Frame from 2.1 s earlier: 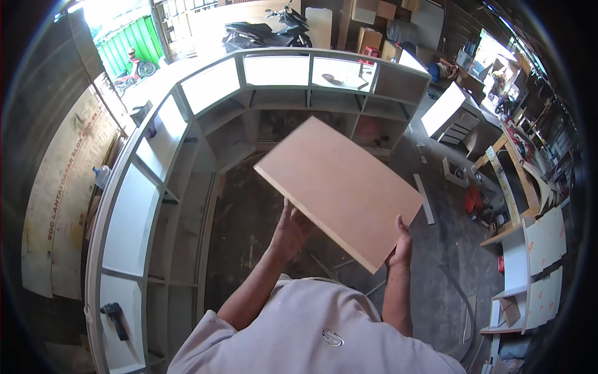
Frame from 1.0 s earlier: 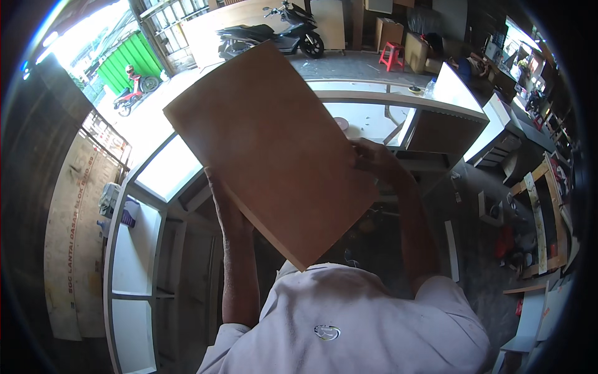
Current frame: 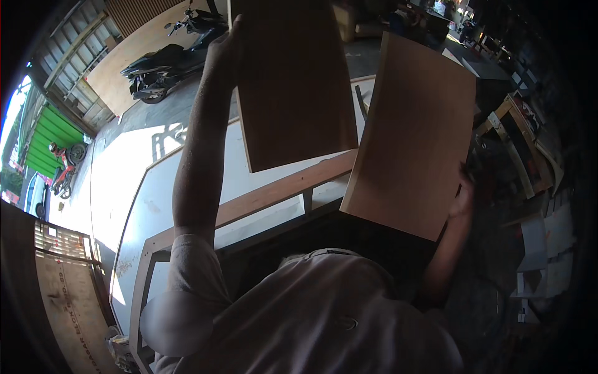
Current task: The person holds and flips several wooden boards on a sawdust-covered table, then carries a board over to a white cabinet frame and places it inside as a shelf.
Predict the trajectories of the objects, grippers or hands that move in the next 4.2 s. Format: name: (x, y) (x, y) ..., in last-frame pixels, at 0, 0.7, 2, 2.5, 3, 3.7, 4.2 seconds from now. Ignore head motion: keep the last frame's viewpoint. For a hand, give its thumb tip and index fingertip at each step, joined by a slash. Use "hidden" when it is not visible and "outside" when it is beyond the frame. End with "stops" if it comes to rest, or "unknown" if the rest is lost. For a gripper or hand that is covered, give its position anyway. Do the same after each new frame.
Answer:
brown plywood board: (411, 138) (459, 226) (431, 230) (433, 226) (427, 228) (407, 197) (383, 191)
brown plywood board: (294, 84) (219, 144) (245, 156) stops
long dark wood strip: (361, 101) (361, 101) (361, 101) (361, 101) (371, 116) (365, 106) (365, 106)
curved dark wood strip: hidden (388, 155) (388, 155) (388, 155) (368, 123) (345, 109) (345, 109)
left hand: (241, 19)/(250, 36) (187, 129)/(192, 126) (384, 167)/(369, 163) (380, 159)/(366, 155) (368, 141)/(361, 138) (375, 216)/(375, 204) (340, 208)/(335, 203)
right hand: (462, 165)/(450, 155) (479, 250)/(480, 244) (449, 240)/(448, 240) (451, 234)/(451, 233) (448, 239)/(447, 236) (428, 195)/(419, 194) (439, 165)/(436, 161)

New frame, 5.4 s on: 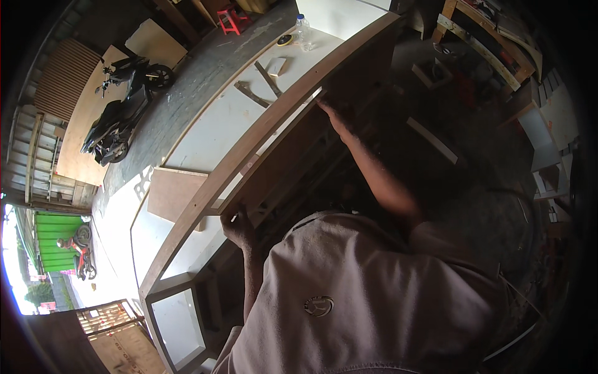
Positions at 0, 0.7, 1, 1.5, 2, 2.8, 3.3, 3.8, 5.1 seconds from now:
left hand: (242, 203)/(235, 207) (231, 206)/(230, 211) (230, 202)/(226, 207) (252, 154)/(233, 129) (255, 156)/(246, 141) (247, 158)/(244, 142) (269, 168)/(252, 125) (278, 168)/(268, 149) (211, 222)/(213, 219)
right hand: (323, 101)/(322, 93) (316, 98)/(322, 91) (318, 95)/(325, 93) (310, 107)/(313, 100) (312, 127)/(315, 121) (297, 151)/(293, 151) (288, 162)/(285, 161) (290, 164)/(286, 165) (282, 153)/(268, 154)

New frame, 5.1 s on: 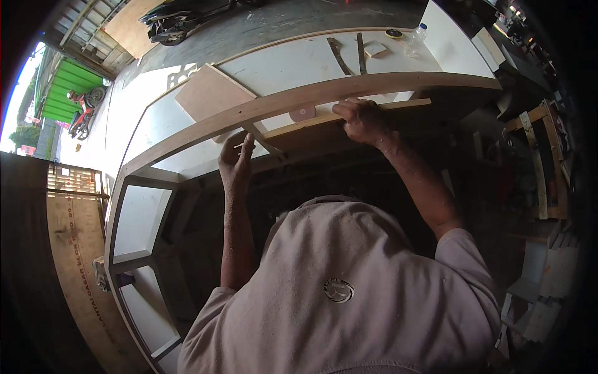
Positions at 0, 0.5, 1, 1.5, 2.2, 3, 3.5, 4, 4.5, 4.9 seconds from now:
brown plywood board: (341, 126) (326, 128) (336, 124) (344, 127) (340, 116) (337, 118) (323, 116) stops
left hand: (248, 137)/(248, 136) (265, 134)/(263, 129) (263, 134)/(261, 129) (257, 132)/(254, 127) (311, 113)/(314, 88) (313, 105)/(318, 86) (327, 103)/(328, 84) (336, 102)/(335, 84) (333, 101)/(332, 90) (332, 102)/(331, 91)
right hand: (350, 120)/(339, 112) (341, 120)/(332, 112) (336, 120)/(328, 113) (411, 108)/(415, 108) (395, 105)/(402, 103) (372, 128)/(376, 123) (350, 134)/(349, 130) (324, 134)/(326, 132) (319, 137)/(322, 134) (318, 137)/(317, 134)

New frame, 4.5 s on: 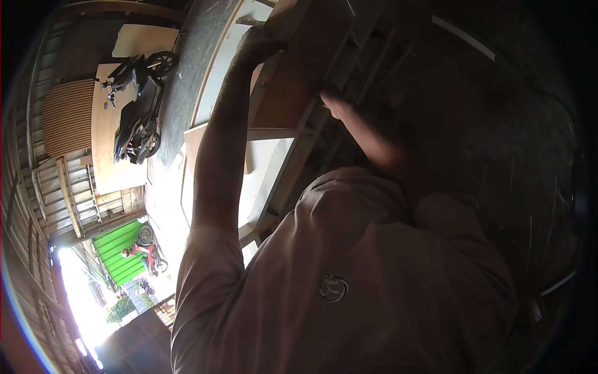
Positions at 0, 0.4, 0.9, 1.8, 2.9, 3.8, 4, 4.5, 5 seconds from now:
brown plywood board: (297, 70) (296, 72) (296, 71) (293, 74) (304, 61) (306, 56) (302, 65) (301, 60) (305, 59)
left hand: (284, 49)/(274, 44) (284, 49)/(274, 45) (284, 47)/(273, 42) (283, 49)/(276, 44) (276, 63)/(266, 45) (280, 51)/(265, 40) (280, 52)/(268, 42) (278, 40)/(269, 32) (280, 48)/(266, 37)
right hand: (312, 86)/(313, 82) (311, 87)/(310, 87) (311, 88)/(308, 89) (313, 89)/(308, 89) (311, 90)/(309, 83) (445, 120)/(442, 119) (482, 140)/(482, 136) (503, 132)/(504, 131) (505, 138)/(505, 138)

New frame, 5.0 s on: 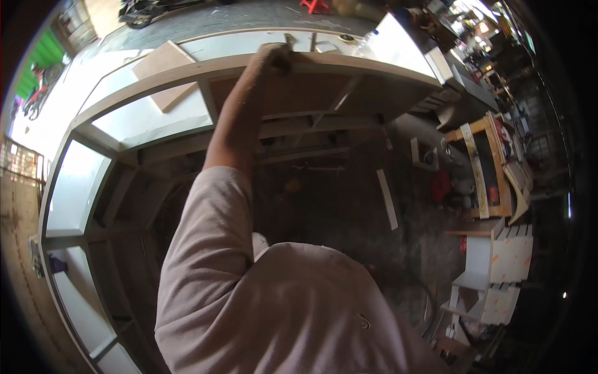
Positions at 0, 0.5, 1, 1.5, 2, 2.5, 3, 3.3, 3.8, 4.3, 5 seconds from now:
left hand: (285, 74)/(289, 62) (268, 73)/(273, 59) (273, 73)/(281, 62) (277, 75)/(283, 62) (277, 75)/(284, 62) (285, 75)/(286, 68) (293, 70)/(295, 61) (292, 69)/(295, 62) (285, 71)/(288, 65) (279, 73)/(282, 61) (279, 76)/(282, 65)
right hand: (353, 274)/(352, 275) (338, 280)/(336, 282) (328, 286)/(330, 283) (331, 284)/(332, 281) (329, 286)/(332, 283) (354, 264)/(355, 263) (370, 258)/(371, 257) (369, 260)/(371, 259) (362, 263)/(363, 262) (350, 267)/(351, 265) (337, 272)/(339, 271)

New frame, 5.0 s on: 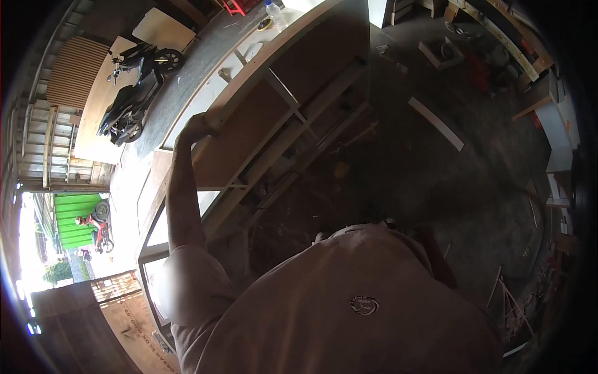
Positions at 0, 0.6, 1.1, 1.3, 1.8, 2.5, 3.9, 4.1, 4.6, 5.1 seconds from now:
brown plywood board: (238, 133) (238, 134) (237, 135) (238, 134) (237, 138) (241, 136) (232, 141) (233, 140) (218, 155) (217, 159)
left hand: (216, 135)/(212, 122) (221, 133)/(216, 119) (216, 137)/(215, 121) (216, 137)/(215, 121) (216, 136)/(215, 122) (220, 132)/(219, 111) (222, 138)/(211, 116) (200, 149)/(179, 140) (179, 184)/(184, 189) (184, 184)/(187, 186)
right hand: (412, 233)/(414, 230) (409, 216)/(411, 209) (391, 215)/(392, 213) (397, 234)/(399, 229) (395, 231)/(397, 228) (402, 220)/(402, 221) (245, 123)/(227, 116) (245, 121)/(232, 114) (241, 121)/(230, 115) (240, 120)/(228, 114)

